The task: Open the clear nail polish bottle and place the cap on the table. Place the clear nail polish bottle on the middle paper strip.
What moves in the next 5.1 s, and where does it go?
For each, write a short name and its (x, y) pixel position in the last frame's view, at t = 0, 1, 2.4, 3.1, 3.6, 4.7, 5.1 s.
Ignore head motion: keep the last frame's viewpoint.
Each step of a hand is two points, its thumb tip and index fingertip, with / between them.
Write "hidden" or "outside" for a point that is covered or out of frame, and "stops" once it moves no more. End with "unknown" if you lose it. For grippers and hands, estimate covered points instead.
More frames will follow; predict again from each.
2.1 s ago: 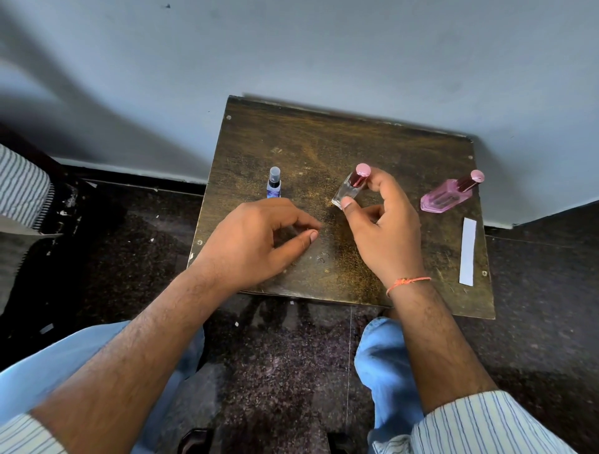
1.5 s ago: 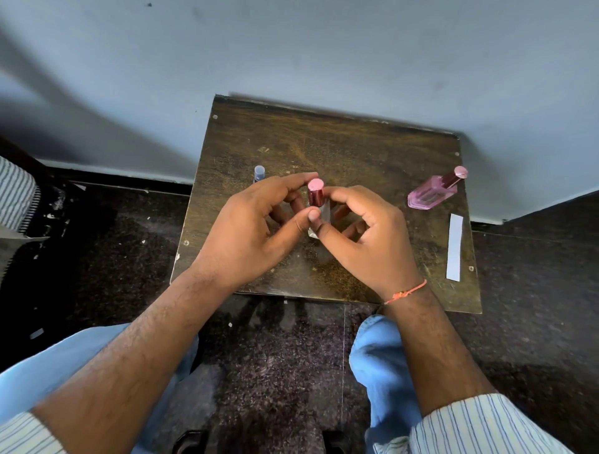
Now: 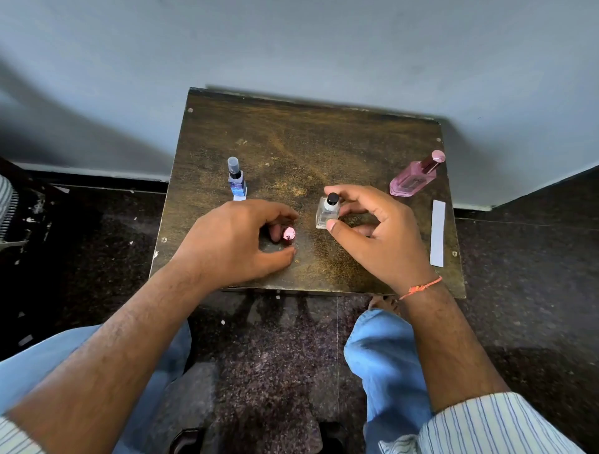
clear glass bottle: (328, 212) (335, 203) stops
stapled bundle of white paper strips: (437, 233) (438, 234) (331, 231) (335, 237) (337, 248) (334, 221) (317, 242)
white paper strip: hidden hidden hidden (312, 240) hidden (301, 203) (305, 201)
left hand: (295, 249)/(298, 215) (316, 223)/(313, 205) (317, 231)/(325, 226) (319, 242)/(315, 235) (311, 226)/(307, 209) (292, 211)/(300, 196) (300, 208)/(306, 200)
right hand: (334, 221)/(329, 189) (429, 225)/(455, 218) (338, 226)/(332, 222) (336, 228)/(337, 226) (329, 244)/(321, 230) (329, 217)/(291, 224) (313, 213)/(289, 238)

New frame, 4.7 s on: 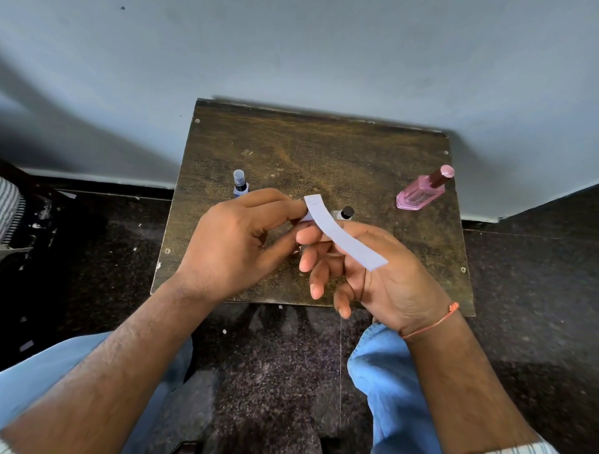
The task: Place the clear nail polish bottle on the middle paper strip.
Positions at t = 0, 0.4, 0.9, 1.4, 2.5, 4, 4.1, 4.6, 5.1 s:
clear glass bottle: (343, 215) (343, 215) (343, 215) (343, 215) (343, 215) (352, 221) (353, 219) (332, 227) hidden
stapled bundle of white paper strips: (342, 237) (324, 259) (346, 253) (450, 253) hidden (441, 255) stops
white paper strip: (307, 217) (312, 215) (318, 212) (300, 218) (284, 233) (292, 234) (293, 233) (302, 237) (308, 237)
left hand: (298, 225)/(306, 209) (306, 222)/(312, 214) (298, 216)/(305, 210) (305, 206)/(309, 183) (287, 218)/(297, 190) (297, 219)/(299, 188) (297, 218)/(299, 189) (305, 227)/(311, 197) (313, 228)/(319, 196)
right hand: (336, 233)/(297, 239) (320, 229)/(295, 254) (339, 216)/(317, 239) (467, 247)/(439, 233) (366, 238)/(374, 224) (345, 206)/(334, 197) (341, 208)/(338, 197) (337, 193)/(327, 235) (339, 206)/(329, 212)

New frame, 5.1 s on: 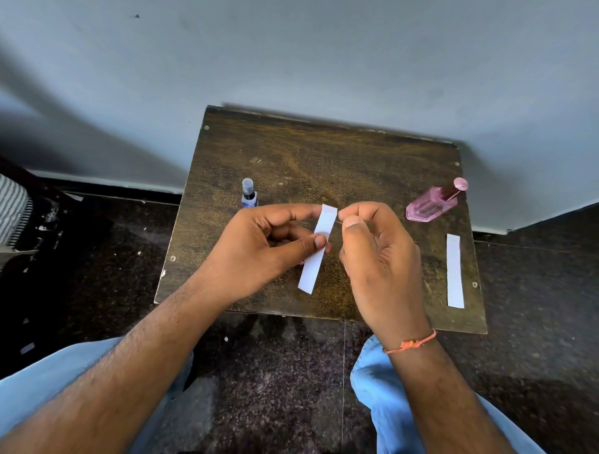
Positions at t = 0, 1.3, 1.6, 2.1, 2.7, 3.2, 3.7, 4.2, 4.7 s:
clear glass bottle: hidden hidden hidden (381, 243) (378, 243) (361, 243) stops
metallic pink bottle cap: (301, 259) (301, 259) (301, 259) (301, 259) (301, 259) (301, 259) (296, 249) stops
white paper strip: (317, 249) (313, 246) (312, 245) (315, 239) (332, 243) (327, 254) stops
left hand: (322, 240)/(329, 207) (318, 236)/(322, 203) (316, 235)/(320, 203) (315, 231)/(320, 199) (316, 213)/(322, 209) (304, 268)/(302, 244) (299, 258)/(302, 243) stops
right hand: (351, 219)/(339, 224) (353, 219)/(345, 214) (361, 217)/(352, 212) (340, 232)/(344, 234) (336, 244)/(350, 224) (329, 249)/(336, 235) (332, 248)/(337, 241) (340, 248)/(342, 247) (337, 249)/(338, 224)

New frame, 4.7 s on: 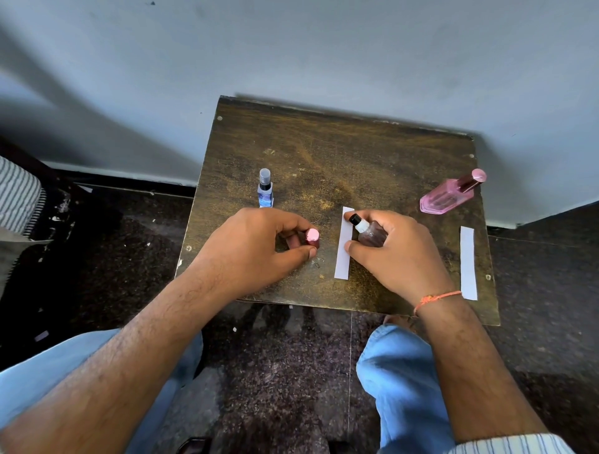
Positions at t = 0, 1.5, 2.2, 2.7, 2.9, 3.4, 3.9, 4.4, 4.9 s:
clear glass bottle: (371, 232) (379, 247) (365, 205) (357, 201) (357, 202) stops
metallic pink bottle cap: (313, 237) (357, 230) (368, 180) (371, 182) (373, 184) (370, 187) stops
left hand: (313, 248)/(316, 235) (351, 245)/(355, 229) (320, 260)/(323, 242) (309, 256)/(312, 240) (309, 255)/(312, 238) (311, 258)/(314, 241) (311, 256)/(314, 239) (331, 259)/(334, 244) (351, 250)/(350, 245)
right hand: (351, 240)/(352, 215) (350, 249)/(348, 221) (361, 212)/(366, 176) (358, 214)/(363, 184) (358, 216)/(365, 186) (357, 216)/(362, 188) (354, 218)/(364, 184) (369, 224)/(380, 188) (406, 225)/(409, 205)

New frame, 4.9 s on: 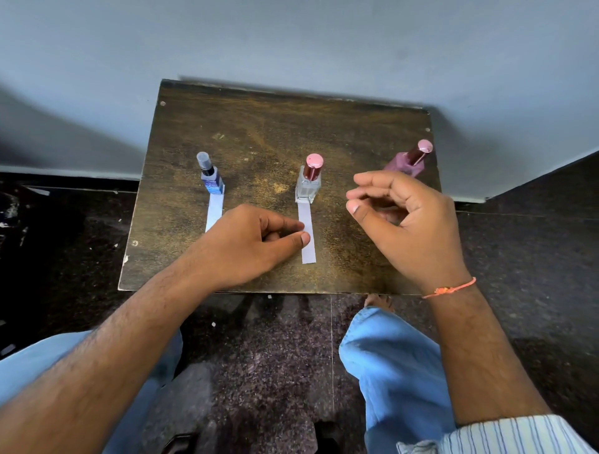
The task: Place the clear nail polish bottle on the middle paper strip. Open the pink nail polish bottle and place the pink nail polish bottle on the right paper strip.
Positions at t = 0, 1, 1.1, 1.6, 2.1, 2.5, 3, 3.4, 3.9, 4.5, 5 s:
stapled bundle of white paper strips: (422, 235) (425, 237) (424, 237) (439, 237) (414, 227) (341, 236) (327, 231) (333, 236) (340, 246) (331, 253) (325, 254)
white paper strip: hidden hidden hidden hidden hidden hidden hidden (319, 264) (318, 230) (317, 222) (307, 220)
left hand: (304, 232)/(305, 227) (308, 223)/(314, 227) (308, 223)/(313, 228) (309, 222)/(313, 224) (322, 232)/(331, 227) (328, 236)/(336, 237) (325, 233)/(326, 233) (328, 240)/(325, 237) (308, 243)/(304, 244) (314, 227)/(323, 208) (307, 228)/(313, 220)
right hand: (356, 202)/(358, 182) (426, 219)/(447, 202) (423, 219)/(445, 205) (432, 226)/(447, 220) (415, 220)/(420, 198) (344, 230)/(343, 203) (335, 230)/(330, 212) (336, 227)/(332, 220) (340, 233)/(334, 205) (326, 243)/(328, 209) (322, 246)/(317, 227)

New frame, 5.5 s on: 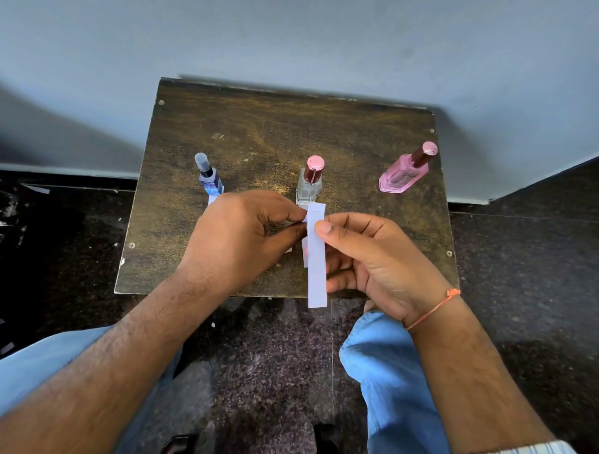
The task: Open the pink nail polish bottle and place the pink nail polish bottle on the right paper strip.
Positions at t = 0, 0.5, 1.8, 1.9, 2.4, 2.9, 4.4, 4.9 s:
stapled bundle of white paper strips: (316, 255) (330, 260) (431, 248) (433, 248) (438, 247) (433, 230) stops
white paper strip: (304, 219) (288, 244) (292, 243) (293, 241) (287, 241) (277, 239) (278, 255) (281, 235)
pink glass bottle: (403, 173) (403, 173) (403, 173) (403, 173) (403, 173) (403, 173) (332, 267) (322, 273)
left hand: (299, 225)/(306, 216) (293, 218)/(304, 208) (299, 225)/(308, 215) (295, 219)/(305, 213) (290, 219)/(299, 214) (285, 216)/(299, 209) (290, 222)/(312, 226) (305, 229)/(311, 226)
right hand: (312, 230)/(305, 232) (315, 241)/(312, 245) (426, 230)/(431, 228) (427, 229)/(432, 226) (435, 223)/(446, 206) (410, 189)/(432, 147) (333, 262)/(317, 238) (320, 263)/(307, 243)

